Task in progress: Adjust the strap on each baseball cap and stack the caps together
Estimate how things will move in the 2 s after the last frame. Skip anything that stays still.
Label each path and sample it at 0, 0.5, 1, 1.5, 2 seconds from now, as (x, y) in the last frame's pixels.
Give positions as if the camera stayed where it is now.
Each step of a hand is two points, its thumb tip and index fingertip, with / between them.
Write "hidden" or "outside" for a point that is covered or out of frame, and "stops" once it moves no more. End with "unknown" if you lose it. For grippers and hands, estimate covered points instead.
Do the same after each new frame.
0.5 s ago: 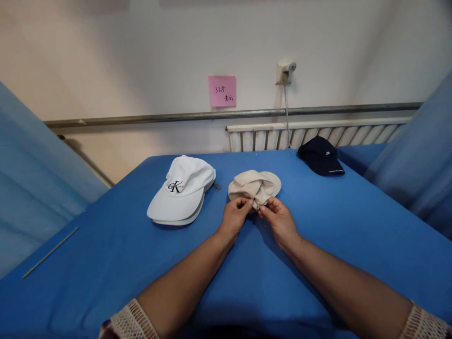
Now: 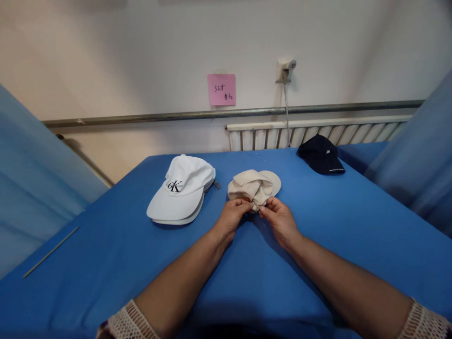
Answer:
left hand: (255, 206)/(253, 209) (255, 206)/(250, 211) (254, 202)/(254, 201) (256, 206)/(261, 198) (255, 204)/(257, 205)

